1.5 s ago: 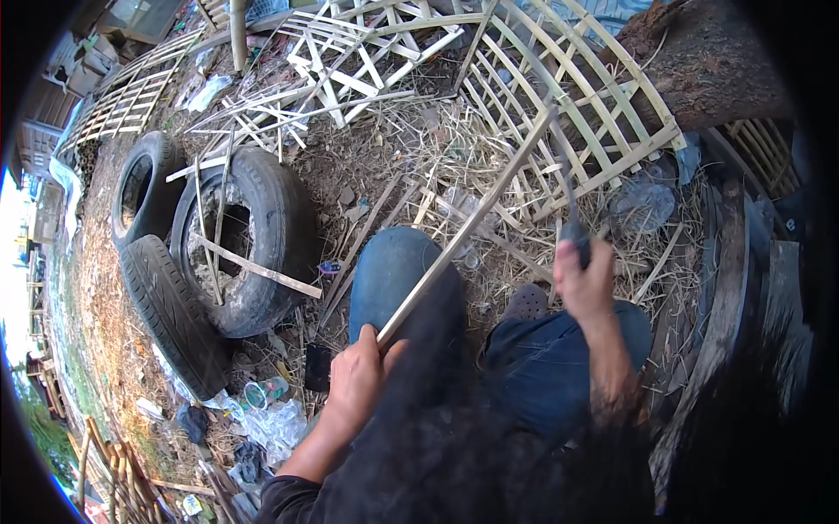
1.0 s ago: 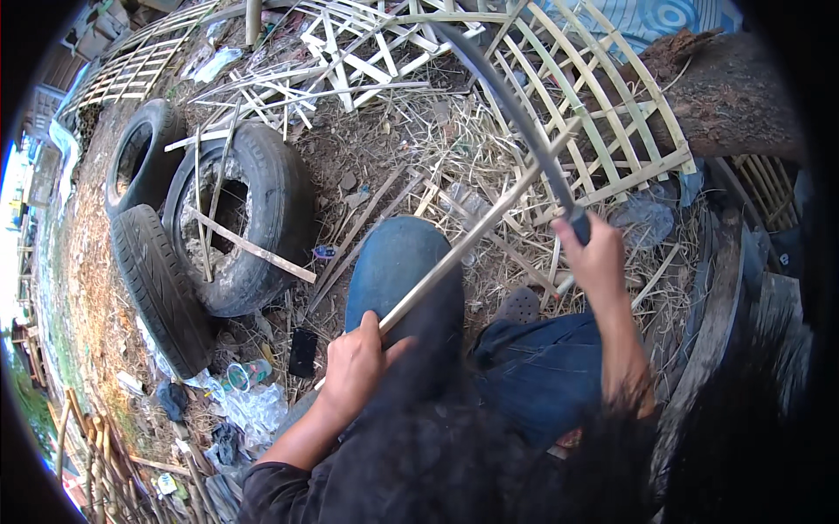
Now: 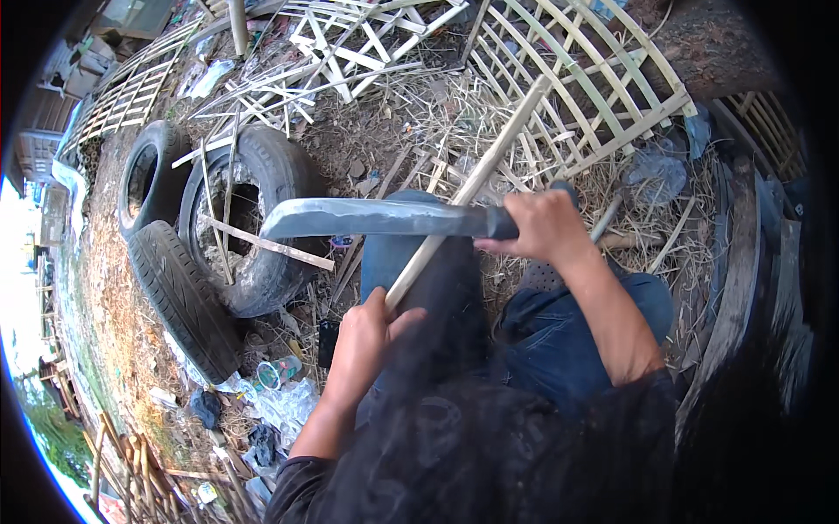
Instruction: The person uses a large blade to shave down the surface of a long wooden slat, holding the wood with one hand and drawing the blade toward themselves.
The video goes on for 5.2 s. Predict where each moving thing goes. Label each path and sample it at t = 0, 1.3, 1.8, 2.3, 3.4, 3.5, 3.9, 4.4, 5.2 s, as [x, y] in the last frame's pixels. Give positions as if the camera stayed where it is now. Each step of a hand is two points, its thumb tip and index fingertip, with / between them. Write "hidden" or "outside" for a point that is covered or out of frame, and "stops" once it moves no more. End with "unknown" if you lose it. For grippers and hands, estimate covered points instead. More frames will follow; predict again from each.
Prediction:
long pale bamboo slat: [446, 225] [445, 210] [405, 225] [440, 157] [450, 153] [455, 156] [448, 156] [441, 159] [432, 152]
machete with dark handle: [422, 219] [493, 93] [445, 169] [475, 177] [468, 178] [484, 189] [480, 188] [454, 166] [463, 178]
left hand: [426, 309]/[384, 315] [416, 302]/[376, 314] [382, 270]/[345, 277] [450, 182]/[427, 163] [450, 155]/[442, 157] [453, 156]/[445, 159] [447, 153]/[439, 159] [443, 157]/[435, 165] [427, 146]/[420, 153]
right hand: [485, 237]/[522, 210] [526, 173]/[551, 181] [471, 227]/[491, 235] [470, 227]/[479, 240] [467, 236]/[472, 246] [474, 237]/[478, 248] [474, 235]/[478, 245] [469, 234]/[474, 243] [466, 241]/[469, 248]

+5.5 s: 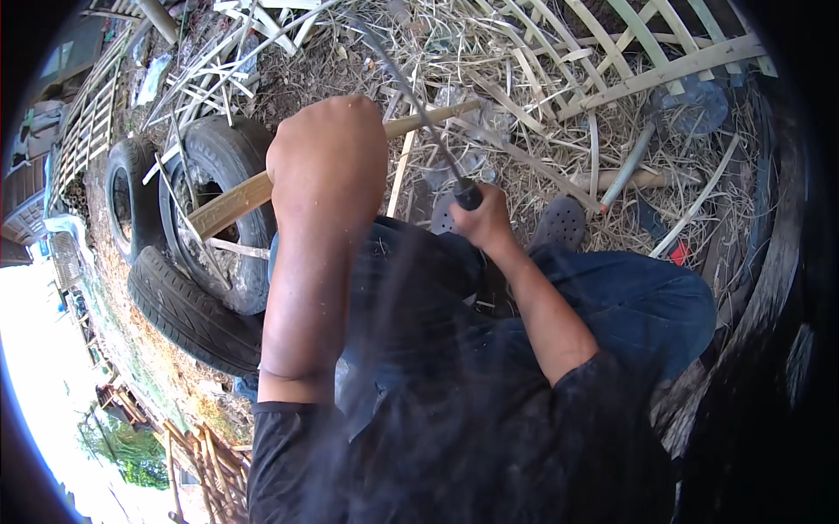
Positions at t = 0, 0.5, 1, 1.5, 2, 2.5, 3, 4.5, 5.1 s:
machete with dark handle: [425, 121] [455, 121] [422, 112] [443, 126] [447, 122] [415, 119] [459, 121] [448, 115] [441, 111]
left hand: [352, 140]/[349, 145] [353, 133]/[353, 138] [361, 154]/[353, 147] [358, 144]/[353, 134] [353, 159]/[341, 150] [377, 164]/[353, 145] [407, 149]/[368, 145] stops
right hand: [457, 206]/[465, 213] [464, 197]/[472, 202] [459, 199]/[467, 205] [468, 199]/[474, 204] [462, 200]/[468, 203] [468, 200]/[475, 205] [480, 193]/[487, 199] [479, 199]/[485, 201] [483, 195]/[488, 194]

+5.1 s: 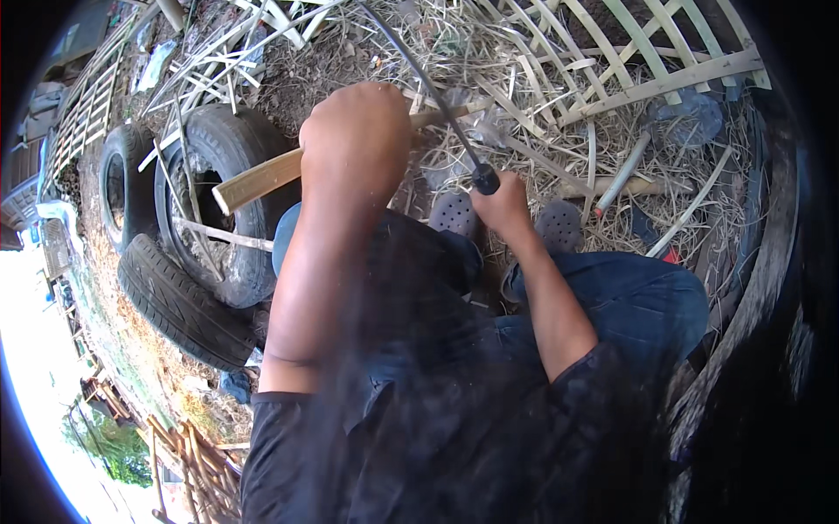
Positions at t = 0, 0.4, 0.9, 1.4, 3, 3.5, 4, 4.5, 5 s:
long pale bamboo slat: [380, 135] [395, 128] [418, 105] [470, 120] [466, 91] [419, 81] [428, 75] [347, 100] [345, 272]
machete with dark handle: [443, 110] [477, 117] [483, 126] [493, 135] [496, 142] [481, 98] [487, 120] [494, 83] [612, 127]
left hand: [420, 142]/[379, 132] [427, 141]/[389, 121] [420, 234]/[376, 160] [521, 113]/[461, 121] [465, 41]/[455, 91] [409, 23]/[424, 69] [423, 13]/[434, 66] [232, 92]/[270, 131] [187, 351]/[234, 353]
right hand: [482, 193]/[486, 193] [492, 192]/[497, 196] [497, 188]/[501, 192] [496, 187]/[505, 193] [492, 190]/[496, 198] [489, 170]/[495, 170] [499, 188]/[504, 195] [486, 166]/[497, 177] [464, 189]/[474, 198]

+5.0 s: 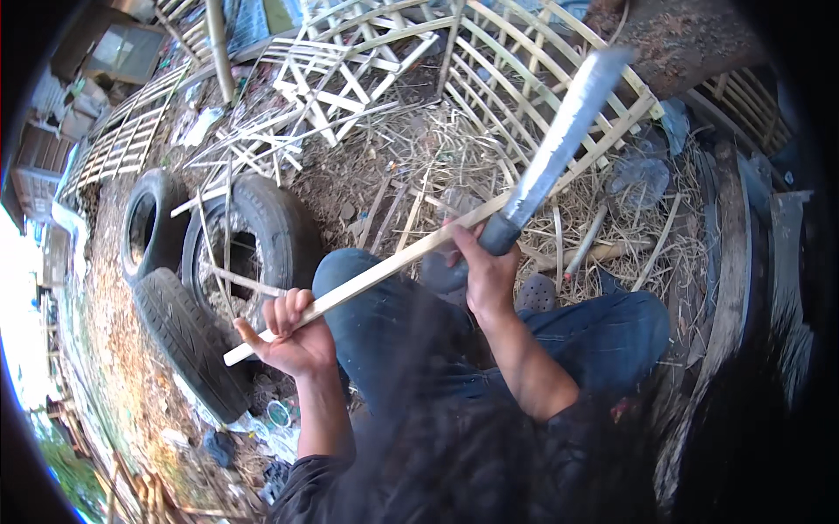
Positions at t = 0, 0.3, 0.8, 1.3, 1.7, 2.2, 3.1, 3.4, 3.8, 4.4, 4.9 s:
long pale bamboo slat: [383, 270] [396, 297] [425, 271] [420, 268] [427, 258] [433, 259] [433, 273] [433, 271] [439, 266] [447, 269] [458, 274]
machete with dark handle: [540, 177] [533, 177] [458, 169] [403, 290] [487, 124] [445, 246] [412, 255] [422, 262] [552, 108] [558, 92] [419, 270]
left hand: [233, 321]/[273, 337] [360, 424]/[352, 392] [376, 359]/[359, 371] [389, 362]/[361, 370] [397, 356]/[369, 363] [401, 360]/[369, 363] [399, 376]/[367, 380] [404, 381]/[374, 378] [406, 373]/[374, 371] [406, 374]/[374, 374] [416, 376]/[383, 373]
right hand: [458, 223]/[465, 232] [462, 238]/[475, 242] [475, 273]/[488, 273] [480, 269]/[484, 261] [572, 198]/[586, 191] [530, 226]/[537, 216] [473, 294]/[512, 270] [483, 292]/[525, 261] [591, 171]/[620, 182] [595, 154]/[619, 164] [492, 326]/[529, 295]

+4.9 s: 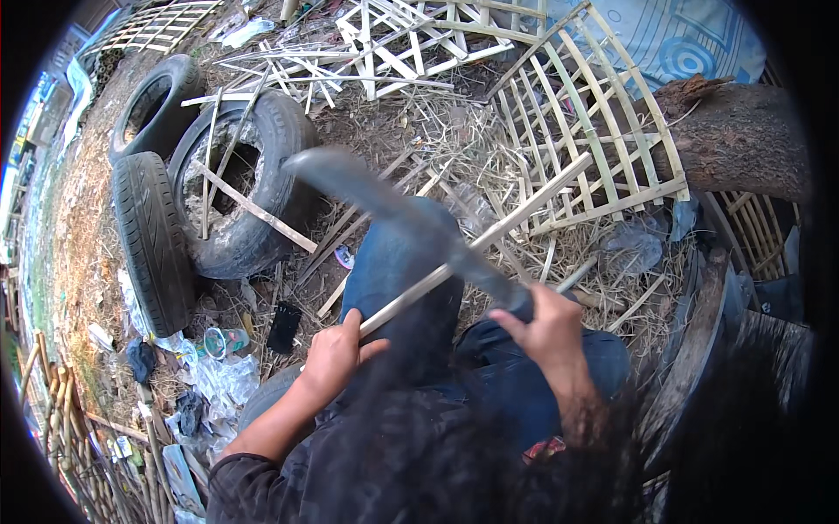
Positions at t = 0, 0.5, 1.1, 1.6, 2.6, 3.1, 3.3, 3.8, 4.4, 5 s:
long pale bamboo slat: [464, 258] [461, 244] [353, 182] [358, 289] [452, 234] [447, 224] [453, 231] [448, 229] [456, 218] [448, 225]
machete with dark handle: [435, 238] [695, 196] [465, 189] [532, 215] [384, 268] [615, 128] [624, 147] [395, 269] [654, 149] [524, 157]
left hand: [388, 344]/[354, 330] [386, 341]/[351, 330] [407, 275]/[427, 277] [350, 374]/[340, 323] [369, 313]/[353, 338] [367, 314]/[351, 339] [376, 316]/[354, 336] [375, 324]/[361, 335] [388, 318]/[367, 338] [405, 342]/[358, 346]
right hand: [489, 317]/[528, 300] [676, 265]/[670, 283] [451, 338]/[469, 331] [507, 347]/[525, 329] [433, 317]/[478, 296] [621, 185]/[637, 203] [621, 220]/[628, 231] [445, 313]/[489, 295] [641, 217]/[647, 229] [557, 226]/[580, 232]

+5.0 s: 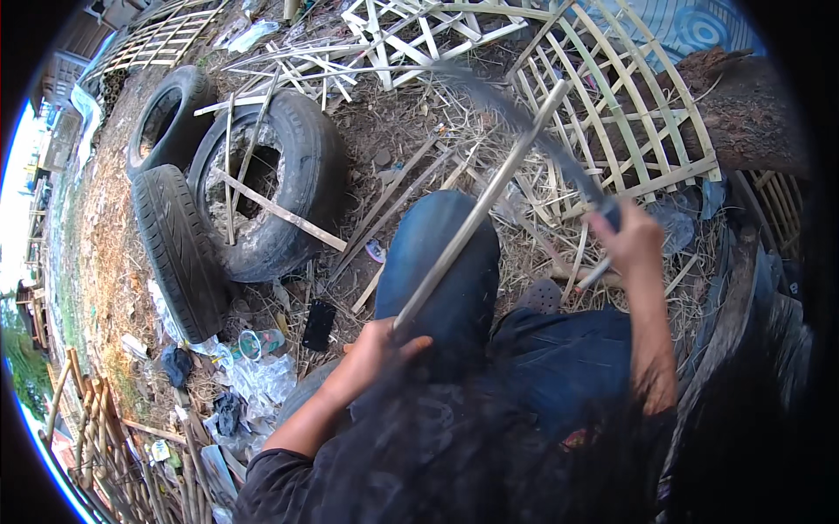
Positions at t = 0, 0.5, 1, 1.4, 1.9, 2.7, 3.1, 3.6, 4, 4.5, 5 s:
long pale bamboo slat: [475, 219] [480, 216] [482, 203] [468, 198] [479, 213] [484, 215] [477, 220] [483, 218] [486, 217] [476, 285] [457, 321]
machete with dark handle: [547, 141] [454, 233] [546, 127] [672, 121] [472, 237] [545, 147] [568, 132] [506, 204] [669, 126] [618, 168] [591, 223]
left hand: [437, 340]/[390, 347] [434, 352]/[383, 342] [431, 349]/[382, 340] [430, 341]/[379, 334] [392, 340]/[374, 341] [393, 336]/[384, 337] [393, 337]/[379, 335] [405, 344]/[386, 338] [411, 339]/[389, 337] [430, 367]/[395, 368] [271, 442]/[237, 431]
right hand: [586, 213]/[610, 217] [506, 265]/[547, 243] [581, 202]/[615, 202] [663, 165]/[663, 195] [522, 284]/[560, 261] [592, 236]/[622, 219] [610, 194]/[640, 194] [566, 235]/[604, 225] [656, 187]/[662, 199] [524, 243]/[541, 256] [527, 269]/[542, 273]

